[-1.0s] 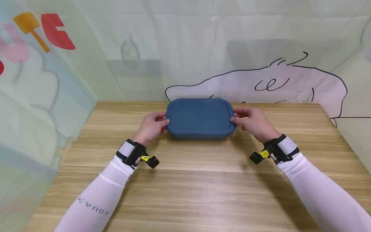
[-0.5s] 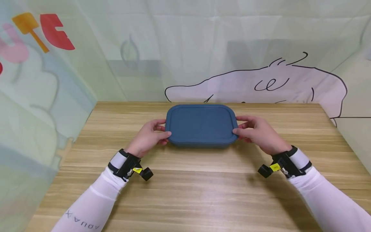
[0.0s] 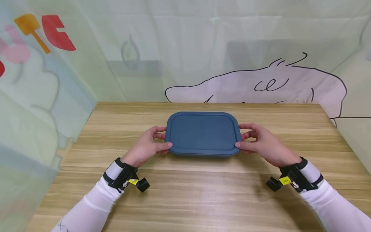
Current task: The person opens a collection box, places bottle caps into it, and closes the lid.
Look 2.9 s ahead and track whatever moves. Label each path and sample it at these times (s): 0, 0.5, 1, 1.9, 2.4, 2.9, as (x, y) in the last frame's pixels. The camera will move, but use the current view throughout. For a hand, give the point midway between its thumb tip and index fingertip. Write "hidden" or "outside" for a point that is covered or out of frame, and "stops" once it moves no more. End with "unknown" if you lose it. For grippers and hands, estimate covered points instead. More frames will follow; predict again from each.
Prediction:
left hand: (174, 136) (173, 129) (176, 118) (173, 133) stops
right hand: (240, 135) (241, 127) (237, 118) (241, 135) stops

